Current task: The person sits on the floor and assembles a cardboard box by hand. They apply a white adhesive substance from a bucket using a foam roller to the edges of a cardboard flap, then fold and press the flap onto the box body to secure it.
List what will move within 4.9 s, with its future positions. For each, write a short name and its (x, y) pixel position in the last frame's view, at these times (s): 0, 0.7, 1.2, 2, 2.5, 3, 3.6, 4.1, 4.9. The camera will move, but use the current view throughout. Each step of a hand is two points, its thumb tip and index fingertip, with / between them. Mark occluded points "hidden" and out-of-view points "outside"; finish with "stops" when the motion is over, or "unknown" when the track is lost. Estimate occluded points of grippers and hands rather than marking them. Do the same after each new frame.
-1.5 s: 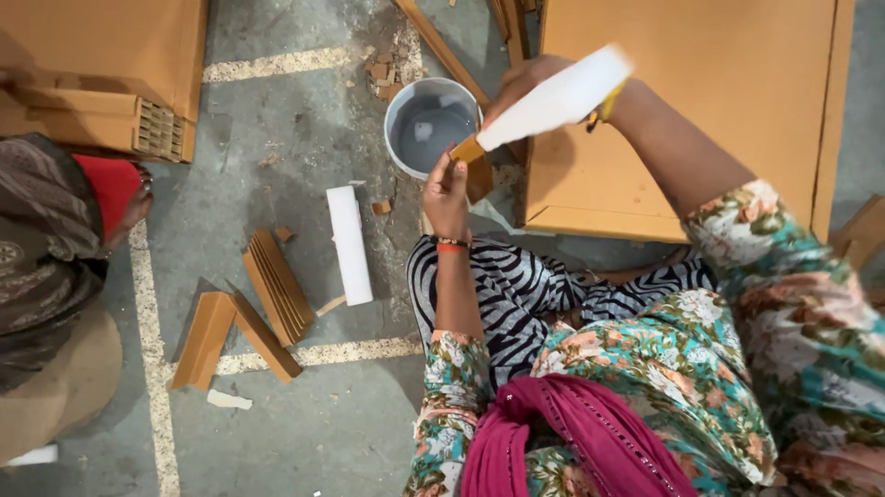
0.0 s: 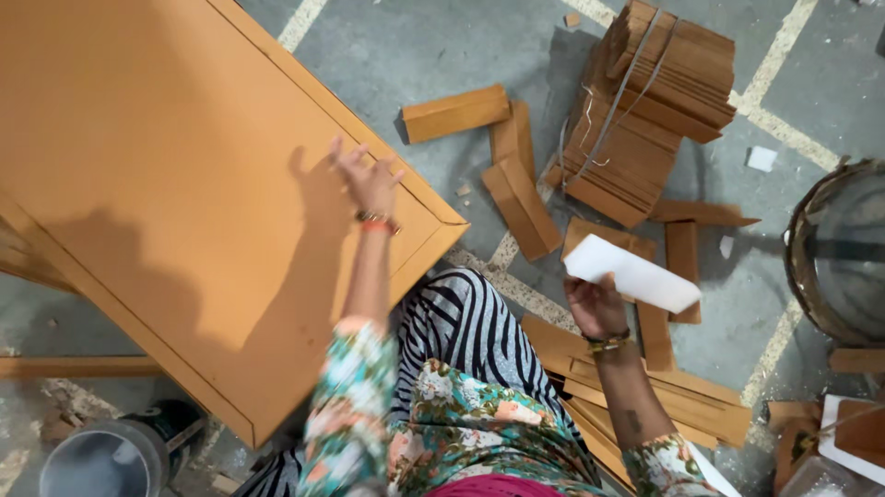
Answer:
white foam strip applicator: (632, 273) (498, 211) (249, 356) (201, 491) (268, 453) (349, 263) (354, 281) (320, 384) (293, 314)
folded cardboard corner piece: (521, 207) (521, 207) (521, 207) (517, 223) outside outside (197, 433) (226, 456) (211, 473)
left hand: (384, 162)/(339, 141) (404, 314)/(376, 292) (243, 369)/(215, 367) outside (276, 464)/(252, 454) (265, 407)/(220, 415) (245, 422)/(255, 411) (278, 418)/(281, 400) (267, 430)/(275, 402)
right hand: (614, 273)/(597, 259) (442, 235)/(444, 222) (532, 223)/(572, 189) (504, 204)/(517, 182) (313, 378)/(281, 351) (332, 288)/(332, 293) (311, 326)/(300, 299) (277, 395)/(273, 375) (279, 348)/(267, 326)

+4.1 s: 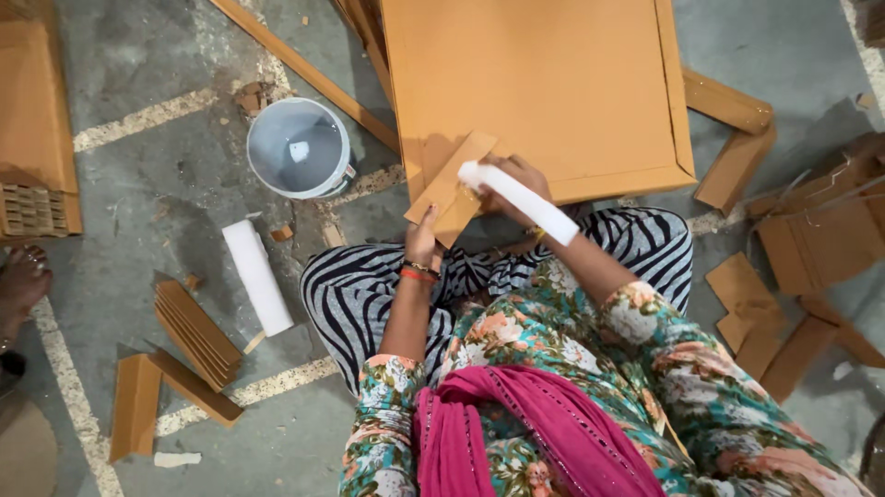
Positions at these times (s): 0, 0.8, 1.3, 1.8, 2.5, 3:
white foam strip applicator: (520, 200) (536, 134) (539, 183) (573, 239) (548, 246) (658, 124)
folded cardboard corner piece: (452, 186) (453, 184) (467, 179) (492, 169) (486, 157) (510, 169)
left hand: (433, 206)/(437, 196) (427, 206)/(442, 192) (427, 199)/(460, 185) (436, 200)/(467, 182) (445, 203)/(469, 191) (464, 215)/(477, 200)
right hand: (486, 181)/(490, 165) (500, 151)/(506, 127) (476, 229)/(469, 204) (527, 239)/(497, 223) (489, 249)/(477, 225) (574, 117)/(589, 96)

